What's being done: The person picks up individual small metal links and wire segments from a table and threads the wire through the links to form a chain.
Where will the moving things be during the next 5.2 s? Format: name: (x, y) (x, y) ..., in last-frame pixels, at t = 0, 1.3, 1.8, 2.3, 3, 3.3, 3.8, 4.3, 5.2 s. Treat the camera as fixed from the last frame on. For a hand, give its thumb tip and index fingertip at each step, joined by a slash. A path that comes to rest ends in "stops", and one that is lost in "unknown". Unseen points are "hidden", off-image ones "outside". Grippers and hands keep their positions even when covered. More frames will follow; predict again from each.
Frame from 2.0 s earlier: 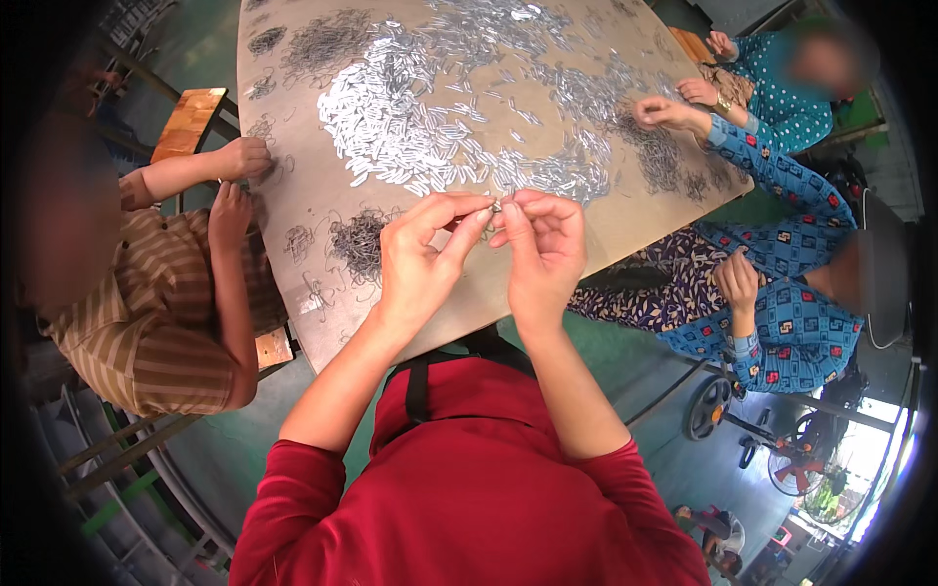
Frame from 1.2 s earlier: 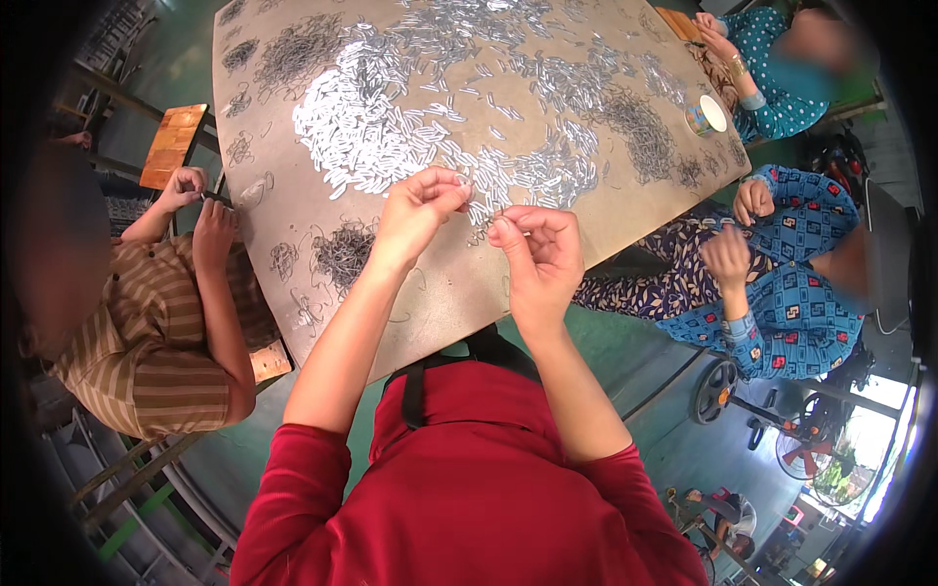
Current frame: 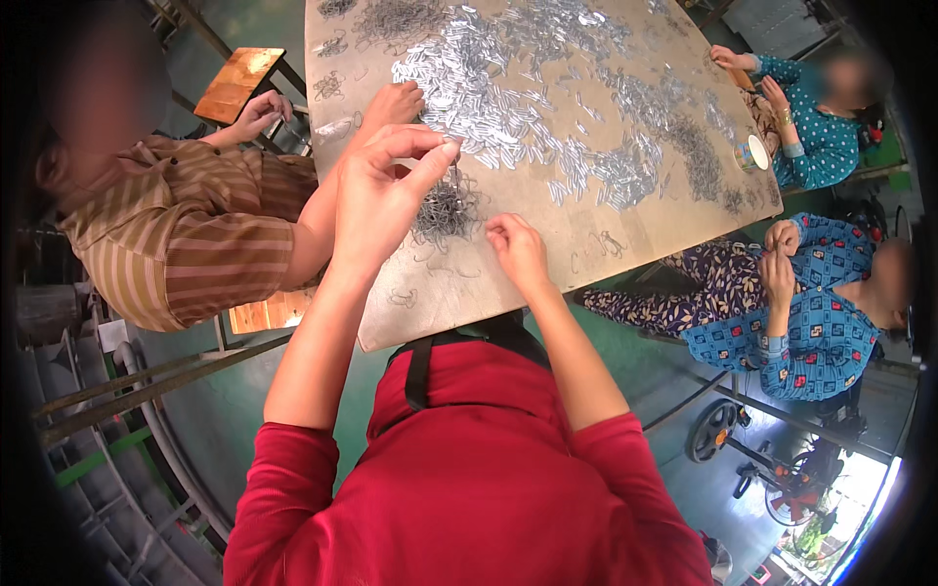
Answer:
short metal link chain: (456, 164) (538, 172) (620, 233) (659, 326) (618, 330) (615, 328) (556, 332) (532, 334) (589, 307)
flat silver metal link: hidden hidden hidden (533, 179) (613, 296) (620, 318) hidden hidden hidden
left hand: (444, 152)/(444, 144) (537, 152)/(539, 136) (548, 160)/(550, 154) (538, 190)/(532, 174) (611, 304)/(611, 290) (615, 323)/(621, 313) (554, 339)/(553, 331) (530, 340)/(527, 331) (582, 305)/(584, 295)
right hand: (492, 233)/(490, 224) (572, 152)/(595, 142) (656, 249)/(682, 256) (673, 339)/(687, 343) (620, 332)/(632, 335) (611, 332)/(623, 332) (535, 281)/(534, 276) (423, 256)/(424, 249) (605, 300)/(611, 296)

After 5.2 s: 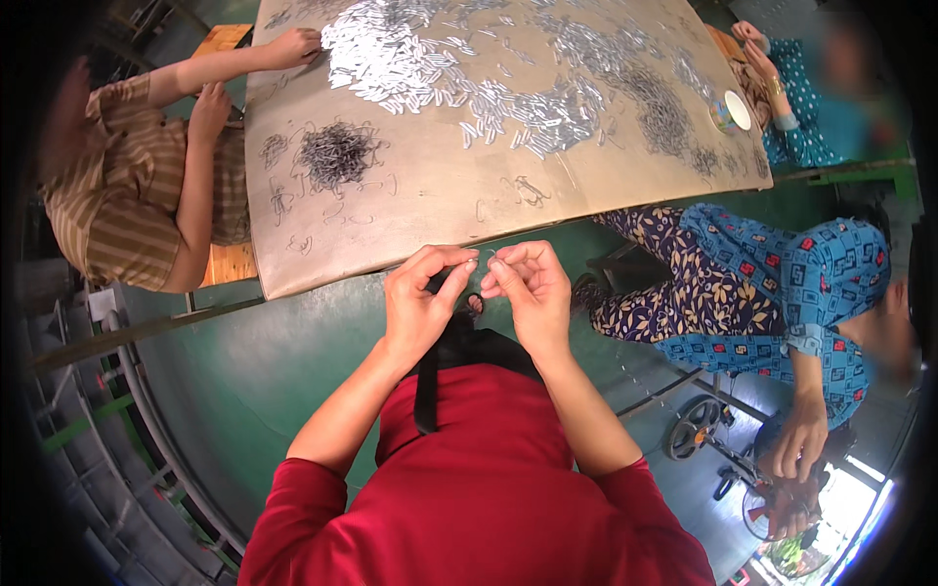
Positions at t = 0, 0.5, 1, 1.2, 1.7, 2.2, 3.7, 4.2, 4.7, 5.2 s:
short metal link chain: (475, 270) (530, 263) (522, 264) (510, 270) (461, 282) (443, 291) (535, 252) (610, 248) (682, 254) (704, 251)
flat silver metal link: hidden hidden (485, 170) (500, 227) hidden hidden hidden hidden hidden hidden
curved wire hook: hidden hidden hidden hidden hidden hidden (549, 255) (618, 248) (689, 255) hidden
left hand: (467, 267)/(469, 255) (466, 155)/(459, 151) (478, 180)/(473, 172) (498, 237)/(495, 230) (459, 288)/(458, 277) (442, 295)/(437, 285) (525, 248)/(534, 242) (596, 246)/(608, 241) (668, 257)/(687, 243) unknown
right hand: (496, 262)/(505, 258) (548, 272)/(563, 276) (530, 273)/(541, 274) (514, 272)/(525, 275) (487, 254)/(492, 245) (347, 214)/(350, 211) (547, 260)/(563, 265) (624, 252)/(635, 254) (691, 262)/(699, 265) (715, 264)/(724, 265)

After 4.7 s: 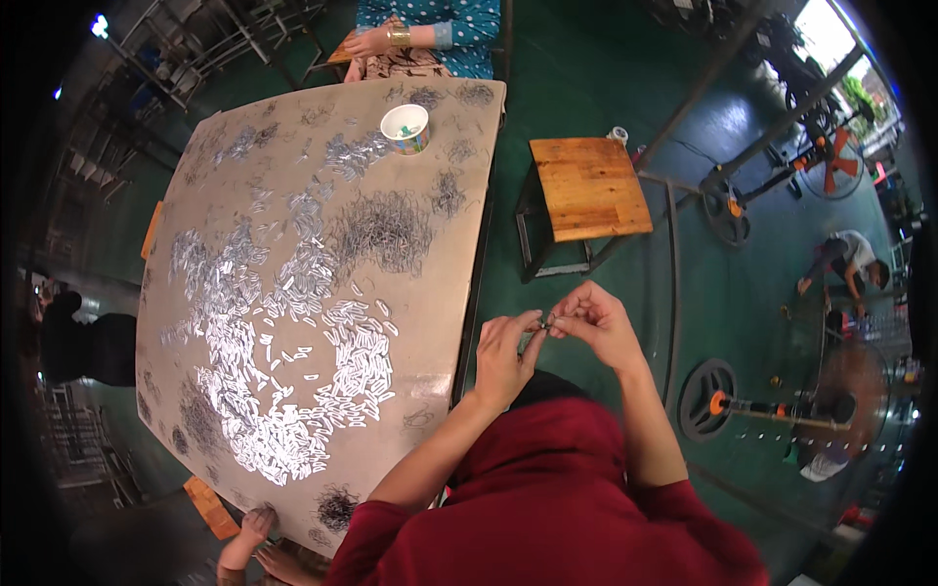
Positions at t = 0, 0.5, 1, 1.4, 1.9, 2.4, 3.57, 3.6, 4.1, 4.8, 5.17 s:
short metal link chain: (545, 325) (555, 292) hidden hidden hidden (536, 404) (501, 483) (502, 485) (479, 526) (461, 545) (447, 552)
flat silver metal link: hidden hidden hidden hidden hidden hidden (388, 410) (388, 410) (466, 524) hidden hidden
right hand: (557, 322)/(565, 312) (576, 282)/(583, 270) (559, 298)/(563, 284) (583, 307)/(584, 298) (547, 369)/(547, 358) (561, 384)/(567, 372) (519, 477)/(521, 471) (518, 479)/(521, 474) (487, 521)/(488, 517) (465, 536)/(459, 532) (343, 488)/(341, 485)

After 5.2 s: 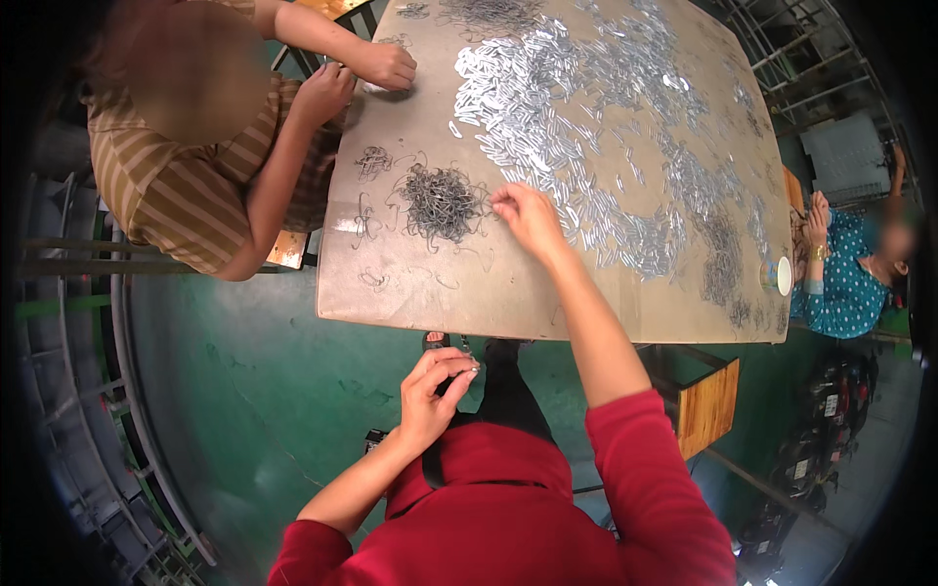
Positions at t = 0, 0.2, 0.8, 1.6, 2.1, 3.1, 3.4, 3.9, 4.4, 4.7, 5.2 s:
short metal link chain: (467, 352) (469, 354) (484, 372) (491, 372) (498, 365) (524, 371) (528, 368) (533, 365) (505, 364) (488, 364) (450, 348)
flat silver metal link: hidden hidden hidden hidden hidden hidden hidden (555, 312) (509, 353) hidden hidden
left hand: (470, 373)/(470, 365) (468, 375)/(468, 369) (478, 378)/(480, 370) (484, 375)/(486, 369) (492, 368)/(496, 361) (513, 350)/(519, 342) (564, 251)/(559, 242) (550, 319)/(553, 305) (502, 361)/(505, 352) (481, 370)/(482, 360) (478, 381)/(477, 371)
right hand: (499, 207)/(499, 203) (491, 200)/(491, 203) (516, 203)/(519, 200) (536, 266)/(538, 256) (544, 298)/(545, 299) (530, 383)/(536, 382) (540, 388)/(548, 386) (541, 383)/(548, 381) (497, 372)/(507, 371) (484, 378)/(492, 371) (500, 218)/(500, 213)

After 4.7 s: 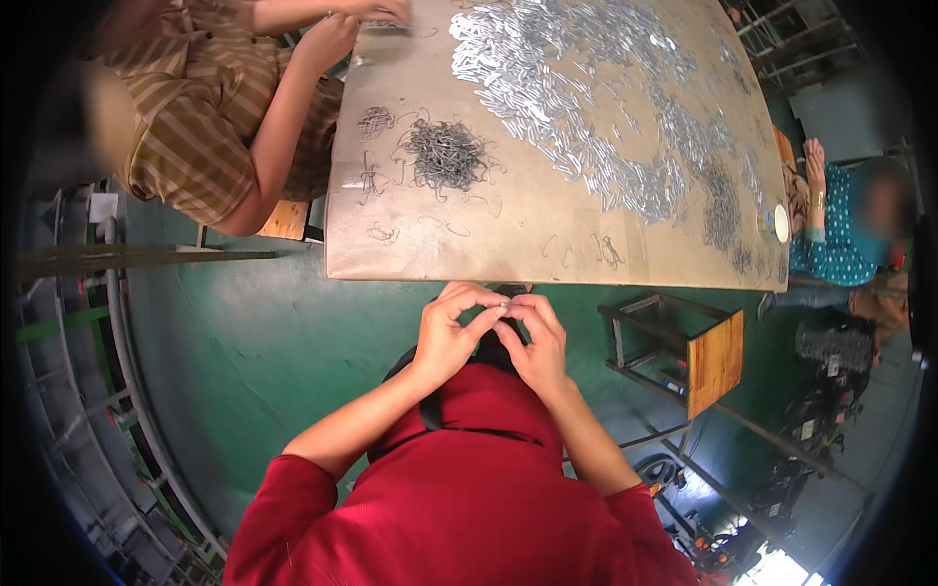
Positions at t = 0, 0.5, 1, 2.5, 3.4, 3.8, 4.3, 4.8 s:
short metal link chain: (504, 306) (465, 292) (486, 300) (503, 318) (512, 304) (525, 305) (553, 306) (573, 299)
curved wire hook: hidden hidden (498, 192) (529, 166) (545, 235) (536, 315) (560, 303) hidden
left hand: (498, 312)/(498, 302) (496, 324)/(495, 313) (498, 324)/(498, 314) (497, 326)/(499, 317) (506, 310)/(511, 300) (517, 308)/(523, 299) (535, 311)/(543, 299) (549, 177)/(553, 168)
right hand: (501, 322)/(509, 314) (502, 169)/(502, 164) (514, 187)/(513, 187) (531, 160)/(537, 160) (548, 231)/(565, 226) (545, 314)/(563, 314) (563, 309)/(577, 325) (581, 316)/(589, 328)

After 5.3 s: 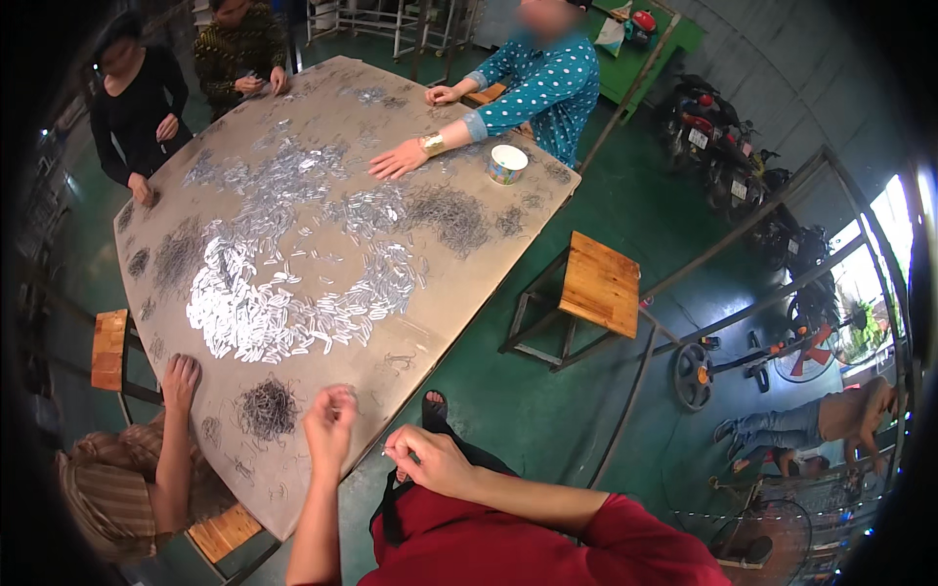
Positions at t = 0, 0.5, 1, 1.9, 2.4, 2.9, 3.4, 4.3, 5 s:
short metal link chain: (385, 450) (378, 499) (372, 486) (334, 499) (366, 473) (426, 444) (426, 481) (418, 475) (422, 460)
tangled clump of dark wire hooks: (268, 409) (268, 409) (268, 409) (266, 404) (262, 413) (273, 404) (274, 400) (261, 369) (284, 381)
left hand: (347, 398)/(346, 390) (361, 470)/(357, 463) (365, 497)/(359, 489) (376, 490)/(365, 483) (399, 464)/(387, 461) (435, 449)/(424, 450) (456, 454)/(447, 453) (450, 461)/(440, 459) (445, 463)/(437, 459)
right hand: (391, 452)/(407, 451) (385, 480)/(397, 481) (384, 485)/(379, 473) (276, 397)/(263, 388) (265, 398)/(256, 396) (276, 392)/(269, 392) (262, 387)/(257, 381) (253, 351)/(251, 345) (286, 369)/(273, 359)

